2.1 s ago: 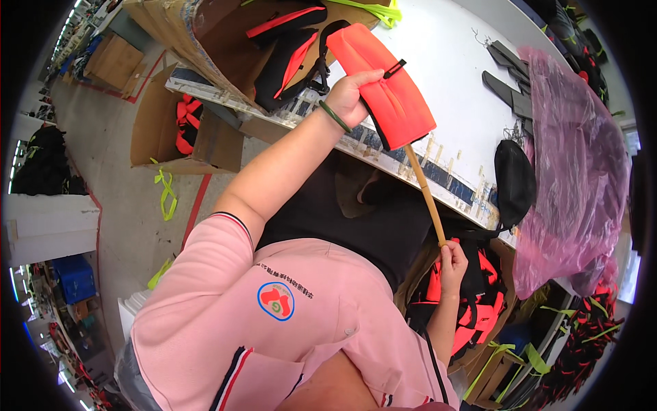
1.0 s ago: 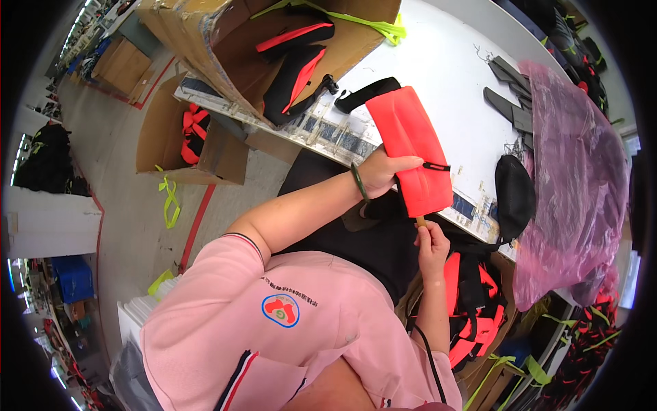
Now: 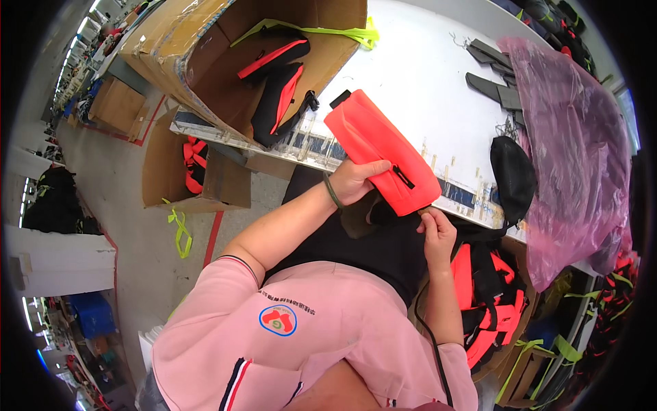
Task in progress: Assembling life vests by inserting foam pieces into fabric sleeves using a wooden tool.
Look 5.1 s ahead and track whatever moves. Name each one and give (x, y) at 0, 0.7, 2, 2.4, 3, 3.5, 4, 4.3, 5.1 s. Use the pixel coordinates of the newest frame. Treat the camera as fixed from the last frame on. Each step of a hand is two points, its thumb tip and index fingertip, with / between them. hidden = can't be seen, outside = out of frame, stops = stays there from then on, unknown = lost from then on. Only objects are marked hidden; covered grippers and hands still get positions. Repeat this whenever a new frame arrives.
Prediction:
orange and black fabric sleeve: (383, 152) (520, 187) hidden hidden hidden hidden hidden hidden hidden
wooden stick: (423, 211) (432, 207) (466, 135) (468, 151) stops
orange and black fabric sleeve: (277, 103) (277, 103) (364, 87) (417, 157) (396, 156) (411, 134) (391, 162) (392, 165) (385, 163)
left hand: (389, 161)/(397, 149) (503, 218)/(517, 216) (339, 93)/(353, 82) (409, 145)/(427, 146) (380, 190)/(382, 165) (384, 155)/(394, 146) (384, 189)/(387, 193) (380, 189)/(386, 191) (381, 192)/(391, 200)
right hand: (427, 214)/(421, 212) (433, 243)/(430, 242) (460, 177)/(465, 167) (431, 172)/(438, 152) (405, 168)/(413, 147) (421, 150)/(427, 126) (400, 172)/(402, 156) (401, 173)/(405, 156) unknown

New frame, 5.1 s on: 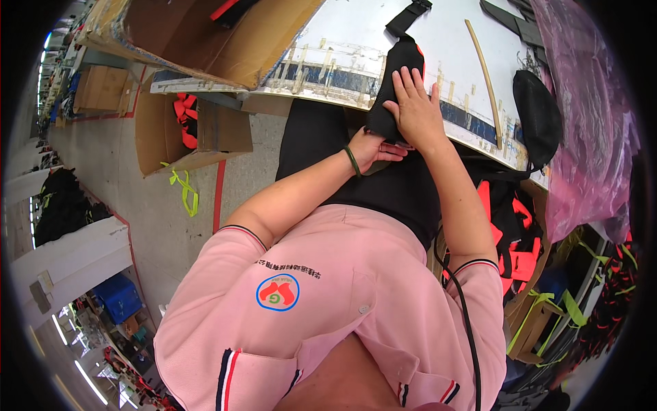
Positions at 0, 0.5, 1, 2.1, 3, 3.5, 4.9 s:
wooden stick: (488, 81) (488, 81) (488, 81) (471, 95) (436, 178) (413, 146) (416, 147)
orange and black fabric sleeve: (394, 90) (397, 99) (403, 104) (409, 88) (416, 96) (405, 87) (403, 85)
left hand: (392, 124)/(404, 132) (394, 119)/(408, 129) (400, 127)/(409, 135) (407, 117)/(422, 126) (410, 132)/(421, 142) (409, 129)/(415, 137) (405, 122)/(416, 132)

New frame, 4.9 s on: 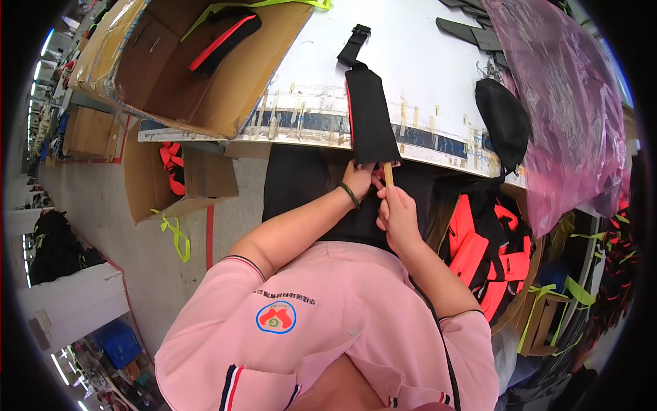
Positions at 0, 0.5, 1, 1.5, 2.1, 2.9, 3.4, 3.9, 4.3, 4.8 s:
wooden stick: (388, 175) (395, 184) (385, 174) (447, 144) (457, 124) stops
orange and black fabric sleeve: (371, 117) (384, 121) (375, 117) (338, 70) (363, 86) (361, 85) (365, 84) (362, 85) (371, 84) (372, 77)
gray foam piece: hidden hidden hidden hidden hidden (530, 105) (546, 146) (542, 105) (482, 124) (406, 135)
left hand: (377, 152)/(388, 161) (378, 156)/(390, 164) (379, 154)/(390, 161) (347, 101)/(360, 105) (362, 118)/(370, 127) (358, 117)/(368, 127) (361, 117)/(371, 126) (360, 118)/(367, 126) (375, 117)/(384, 123) (378, 112)/(385, 112)
right hand: (391, 186)/(381, 196) (395, 199)/(384, 206) (388, 185)/(378, 194) (460, 207)/(456, 203) (537, 159)/(537, 157) (539, 139)/(552, 134) (540, 155)/(551, 146) (553, 146)/(556, 141) (531, 160)/(535, 148) (429, 177)/(422, 162)

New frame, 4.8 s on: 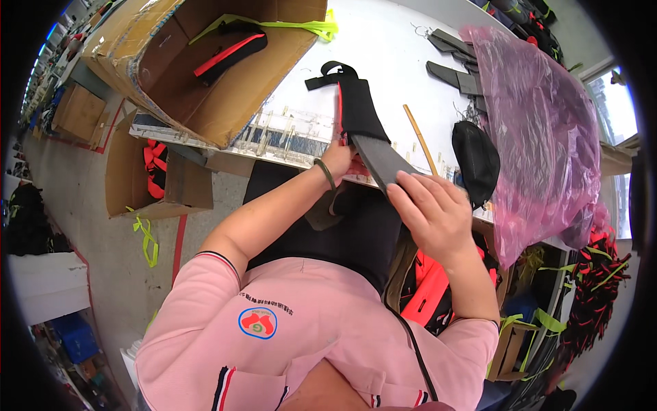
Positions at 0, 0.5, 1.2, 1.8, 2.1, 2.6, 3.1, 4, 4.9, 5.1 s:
orange and black fabric sleeve: (359, 110) (365, 135) (356, 144) (349, 145) (353, 141) (345, 145) (344, 137) (340, 143) (333, 153) (334, 150)
left hand: (361, 143)/(367, 143) (369, 174)/(376, 169) (357, 194)/(363, 188) (355, 184)/(363, 180) (351, 182)/(357, 187) (344, 188)/(349, 194) (340, 182)/(346, 186) (328, 179)/(333, 189) (326, 196)/(330, 200) (326, 195)/(331, 200)
right hand: (402, 201)/(397, 186) (366, 181)/(365, 169) (348, 199)/(352, 204) (339, 185)/(342, 181) (340, 181)/(348, 192) (335, 193)/(336, 188) (344, 186)/(336, 166) (332, 177)/(337, 152) (350, 130)/(363, 113) (347, 198)/(346, 202)

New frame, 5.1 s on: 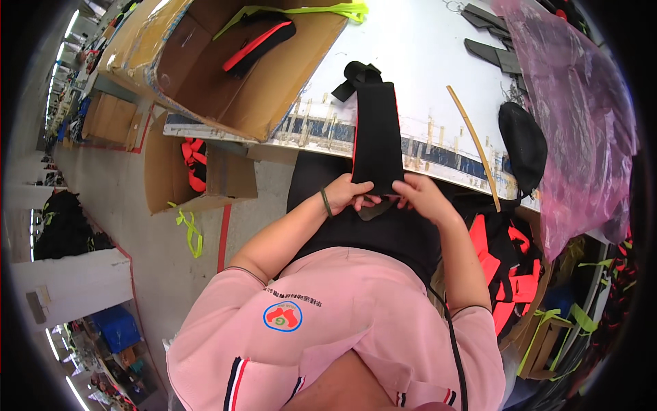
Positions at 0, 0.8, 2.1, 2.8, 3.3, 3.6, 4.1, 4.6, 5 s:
orange and black fabric sleeve: (378, 138) (568, 247) (484, 287) hidden hidden hidden hidden hidden hidden
orange and black fabric sleeve: (259, 46) (270, 42) (268, 40) (364, 85) (370, 113) (372, 114) (408, 148) (396, 138) (389, 141)
left hand: (372, 184)/(378, 189) (283, 40)/(274, 39) (268, 67)/(245, 56) (369, 126)/(375, 128) (362, 173)/(361, 172) (369, 161)/(371, 164) (391, 187)/(379, 151) (386, 181)/(380, 148) (372, 176)/(377, 162)
right hand: (394, 188)/(393, 192) (530, 249)/(529, 245) (464, 231)/(460, 231) (455, 190)/(452, 186) (385, 152)/(390, 122) (395, 141)/(391, 130) (397, 186)/(400, 173) stops

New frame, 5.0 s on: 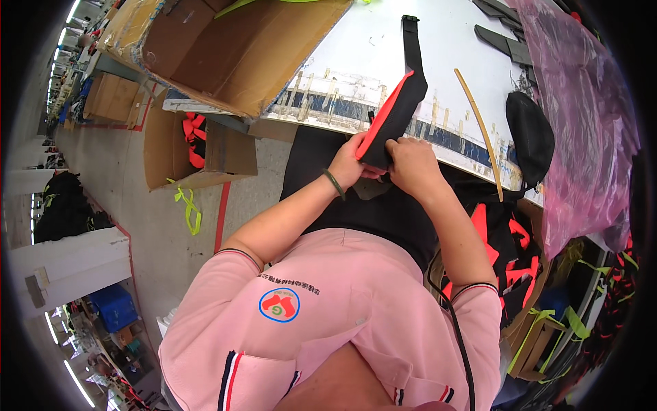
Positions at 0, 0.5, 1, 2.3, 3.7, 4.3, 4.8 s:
wooden stick: (485, 133) (485, 133) (485, 133) (485, 133) (485, 133) (484, 126) (439, 200)
orange and black fabric sleeve: (391, 120) (398, 138) (398, 127) (393, 125) (398, 124) (402, 119) (405, 119)
left hand: (372, 155)/(378, 141) (385, 161)/(389, 145) (390, 150)/(400, 154) (392, 148)/(400, 151) (398, 150)/(406, 152) (399, 146)/(410, 153) (404, 148)/(413, 152)
right hand: (398, 162)/(397, 152) (390, 112)/(420, 88) (380, 101)/(399, 75) (383, 109)/(399, 83) (390, 121)/(401, 94) (495, 184)/(499, 173) (462, 260)/(461, 257)

